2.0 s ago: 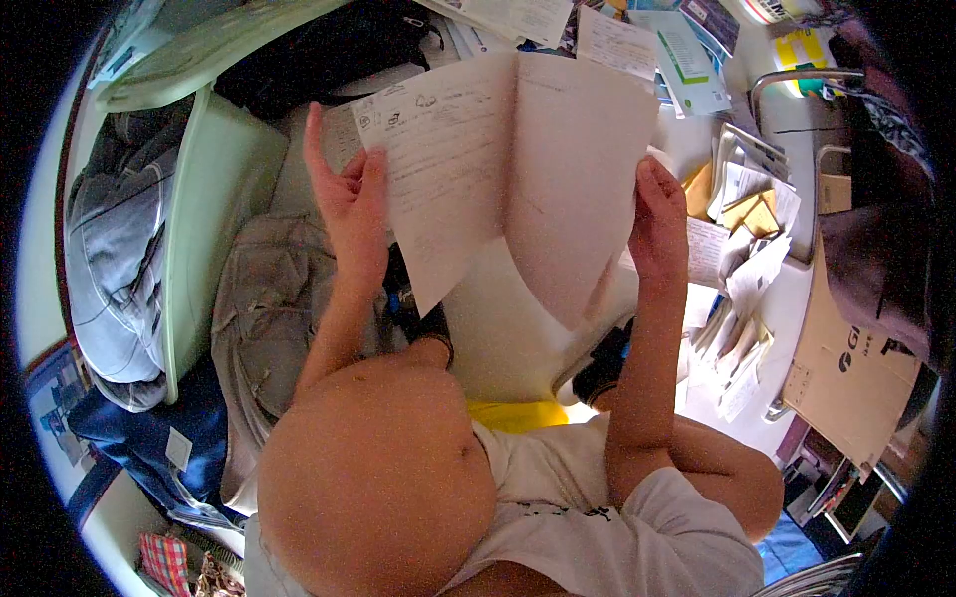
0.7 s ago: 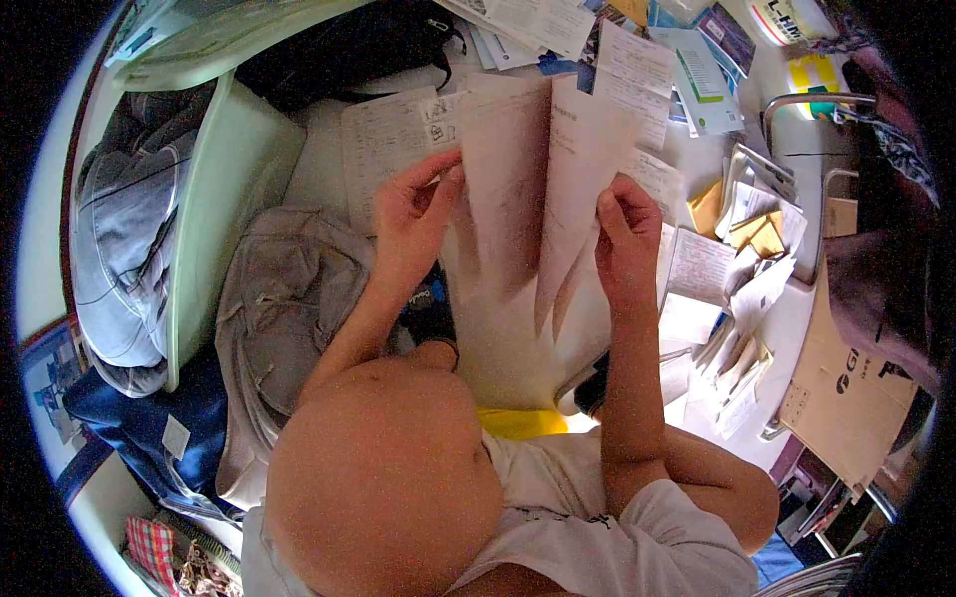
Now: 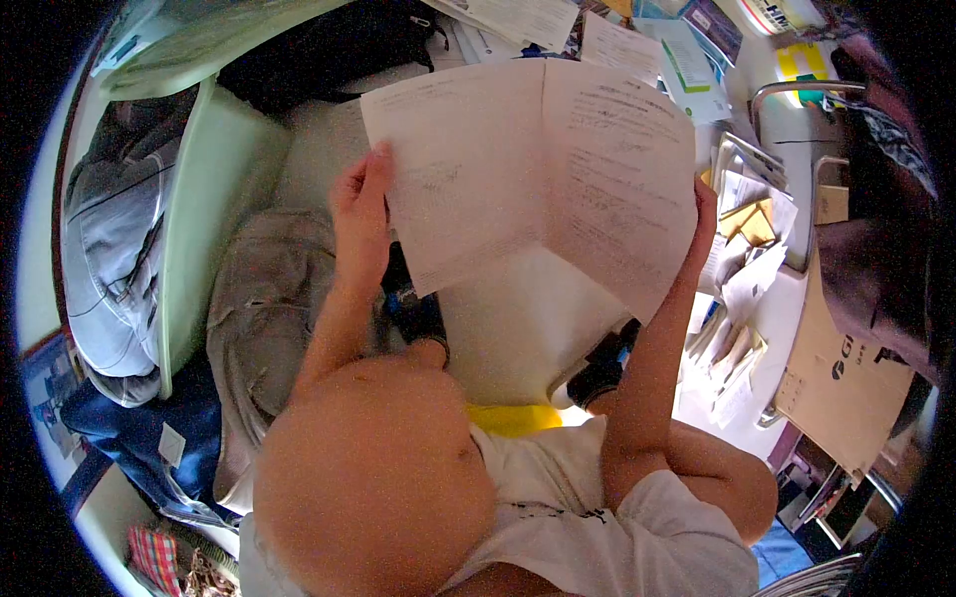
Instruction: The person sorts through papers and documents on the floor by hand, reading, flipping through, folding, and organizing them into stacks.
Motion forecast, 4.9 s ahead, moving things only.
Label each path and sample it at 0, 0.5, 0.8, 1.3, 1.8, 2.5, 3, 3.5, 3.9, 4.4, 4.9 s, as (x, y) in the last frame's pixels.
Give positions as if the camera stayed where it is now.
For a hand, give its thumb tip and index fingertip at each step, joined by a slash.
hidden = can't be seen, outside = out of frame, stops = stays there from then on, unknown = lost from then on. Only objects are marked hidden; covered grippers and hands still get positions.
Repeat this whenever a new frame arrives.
folded printed exam paper: (538, 176) (534, 194) (513, 194) (492, 218) (406, 166) (357, 153) (327, 135) (309, 155) (347, 149) (341, 122) (368, 101)
stack of written sheets: (368, 153) (368, 153) (368, 153) (368, 153) (368, 153) (352, 163) (321, 140) (303, 156) (344, 150) (333, 124) (362, 102)
left hand: (387, 152)/(406, 158) (419, 161)/(423, 150) (435, 169)/(442, 156) (473, 211)/(452, 157) (382, 172)/(351, 135) (345, 178)/(318, 157) (335, 156)/(319, 152) (339, 176)/(333, 162) (312, 181)/(318, 169) (331, 185)/(329, 178) (354, 180)/(345, 163)
right hand: (694, 185)/(675, 169) (606, 173)/(602, 171) (545, 184)/(548, 190) (567, 178)/(593, 153) (464, 158)/(478, 142) (394, 141)/(413, 123) (378, 139)/(381, 117) (371, 157)/(362, 143) (392, 158)/(399, 140) (399, 155)/(405, 146) (405, 159)/(415, 144)

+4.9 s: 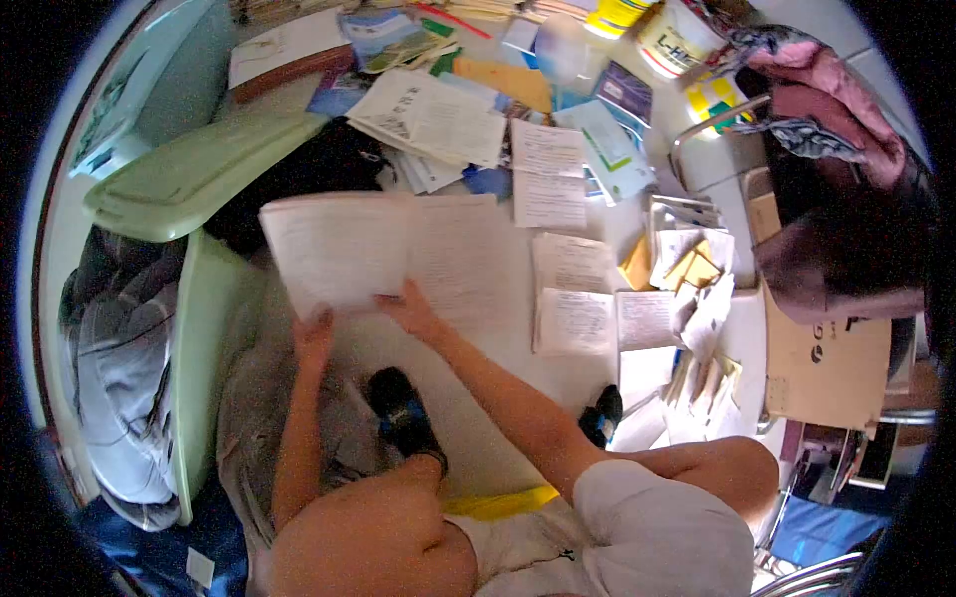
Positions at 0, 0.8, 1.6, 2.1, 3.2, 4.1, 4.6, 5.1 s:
folded printed exam paper: (344, 254) (333, 304) (344, 294) (345, 308) (344, 293) stops
stack of written sheets: (341, 257) (331, 308) (343, 297) (345, 311) hidden hidden hidden hidden
left hand: (335, 318)/(324, 302) (315, 321)/(313, 305) (320, 312)/(310, 301) (310, 325)/(302, 312) (486, 354)/(503, 334) (639, 385)/(657, 369) (630, 385)/(648, 370) (636, 391)/(655, 373)
right hand: (378, 296)/(384, 280) (368, 295)/(364, 281) (362, 305)/(374, 287) (380, 315)/(388, 296) (729, 365)/(727, 353) (694, 373)/(699, 364) (652, 445)/(670, 433) (666, 437)/(685, 436)

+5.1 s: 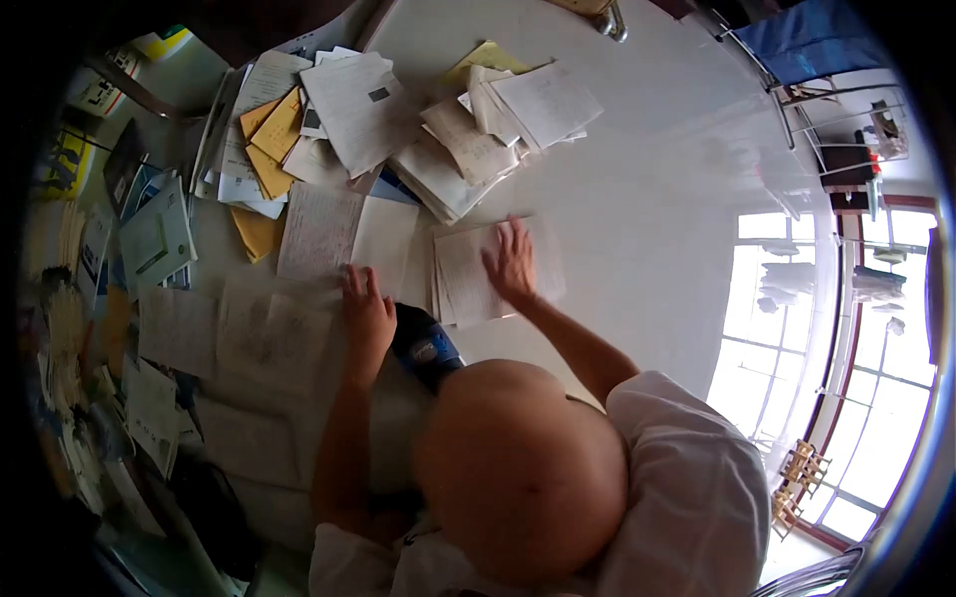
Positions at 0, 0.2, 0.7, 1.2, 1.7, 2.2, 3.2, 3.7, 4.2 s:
bundle of loose yellowed papers: (478, 130) (478, 130) (466, 124) (464, 125) (483, 104) (546, 82) (327, 289) (316, 328) (356, 465)
right hand: (484, 253)/(500, 219) (465, 181)/(499, 131) (500, 126)/(503, 116) (458, 178)/(479, 115) (492, 136)/(490, 99) (571, 103)/(579, 90) (393, 317)/(357, 318) (349, 305)/(310, 262) (348, 408)/(312, 396)

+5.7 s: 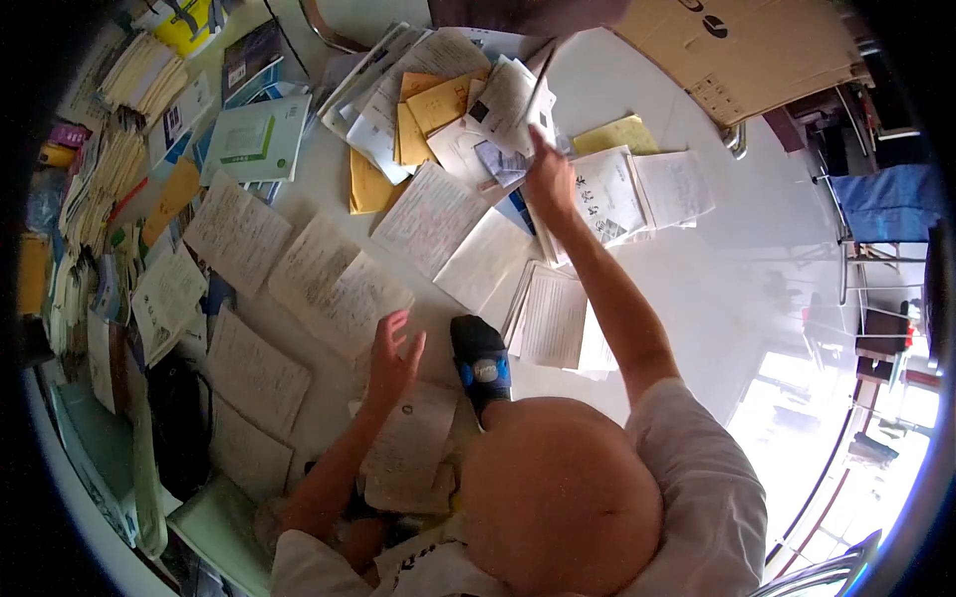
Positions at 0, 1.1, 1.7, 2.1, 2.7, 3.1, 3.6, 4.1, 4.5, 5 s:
white sheet with dark square picture: (541, 87) (396, 278) (409, 271) (415, 287) (400, 290) (398, 293) (380, 280) (388, 288) (382, 286) (394, 293)
small folded paper with black picture: (505, 104) (514, 99) (551, 120) (434, 260) (591, 117) (624, 141) (395, 309) (392, 313) (379, 311) (386, 316)
small grayish folded sheet: hidden hidden (605, 147) (424, 243) (574, 135) (574, 155) stops
answer sheet with red marks: (460, 152) (460, 152) (460, 152) (460, 152) (460, 152) (460, 152) (460, 152) (471, 151) (543, 122) (551, 183)
left hand: (419, 334)/(406, 308) (385, 304)/(383, 295) (399, 289)/(391, 276) (397, 286)/(404, 272) (384, 305)/(388, 295) (384, 309)/(389, 298) (396, 317)/(401, 307) (385, 321)/(390, 314) (376, 328)/(382, 320) (376, 331)/(375, 320)
right hand: (532, 163)/(527, 136) (506, 127)/(511, 105) (590, 163)/(581, 153) (484, 306)/(469, 266) (591, 165)/(589, 138) (626, 171)/(612, 165) (442, 358)/(411, 329) (448, 148)/(470, 122) (567, 121)/(563, 117) (599, 167)/(578, 157)

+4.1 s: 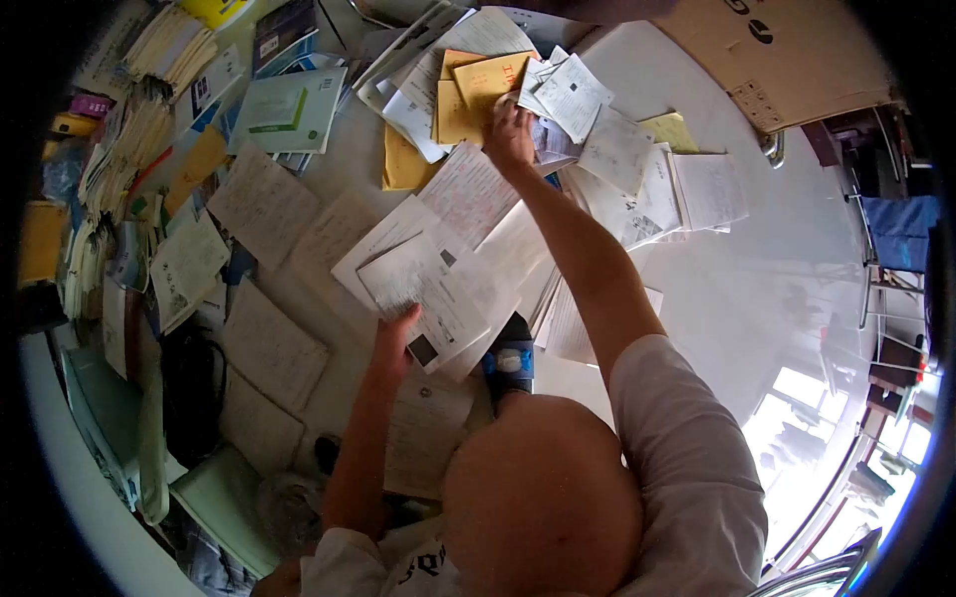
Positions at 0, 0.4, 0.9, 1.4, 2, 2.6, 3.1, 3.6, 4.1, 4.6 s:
white sheet with dark square picture: (418, 269) (412, 266) (424, 274) (355, 287) (369, 331) hidden hidden hidden hidden hidden
answer sheet with red marks: (511, 134) (588, 111) (596, 175) (408, 277) (402, 333) (405, 422) (407, 415) (408, 419) (362, 450) hidden
printed exam sheet: (487, 33) (487, 33) (487, 33) (487, 33) (487, 33) (487, 33) (480, 42) (413, 48) (389, 255) (371, 387)
left hand: (412, 303)/(418, 296) (402, 310)/(409, 301) (403, 313)/(402, 301) (377, 317)/(393, 300) (363, 345)/(366, 336) (377, 436)/(381, 424) (375, 424)/(376, 418) (379, 427)/(380, 418) (311, 387)/(308, 352) (328, 412)/(321, 389)
right hand: (487, 130)/(512, 105) (613, 113)/(608, 108) (646, 163)/(625, 151) (457, 375)/(422, 353) (430, 343)/(427, 313) (461, 97)/(449, 87) (420, 85)/(389, 67) (395, 28)/(393, 19) (349, 194)/(350, 173) (416, 336)/(416, 325)

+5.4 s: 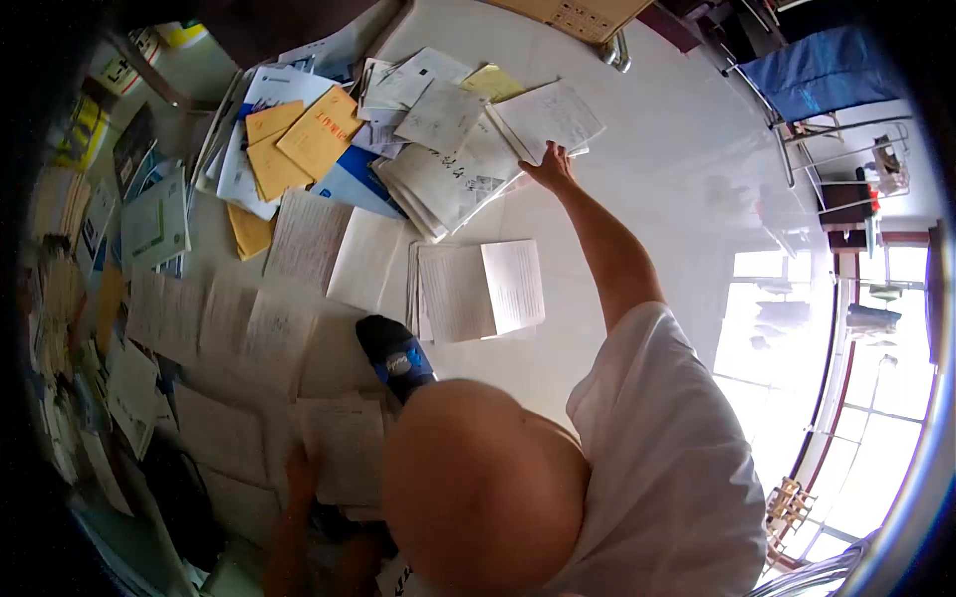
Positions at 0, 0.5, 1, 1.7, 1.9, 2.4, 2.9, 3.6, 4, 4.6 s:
folded white worksheets: (550, 119) (548, 116) (549, 120) (590, 104) (558, 128) (325, 306) (318, 437) (320, 445) (322, 438) (359, 443)
small handwritten note: hidden hidden hidden hidden hidden (556, 124) (556, 124) (558, 119) (569, 96) (305, 323)
left hand: (318, 451)/(310, 447) (322, 452)/(312, 443) (323, 453)/(316, 441) (320, 450)/(311, 444) (315, 417)/(304, 402) (328, 364)/(318, 339) (310, 478)/(302, 468) (338, 484)/(323, 478) (316, 473)/(297, 466) (317, 390)/(315, 379)
right hand: (521, 166)/(549, 143) (526, 151)/(546, 138) (520, 152)/(536, 134) (599, 139)/(594, 132) (587, 162)/(573, 153) (374, 353)/(357, 340) (515, 175)/(526, 159) (543, 146)/(548, 137) (581, 120)/(578, 119) (408, 283)/(401, 261)

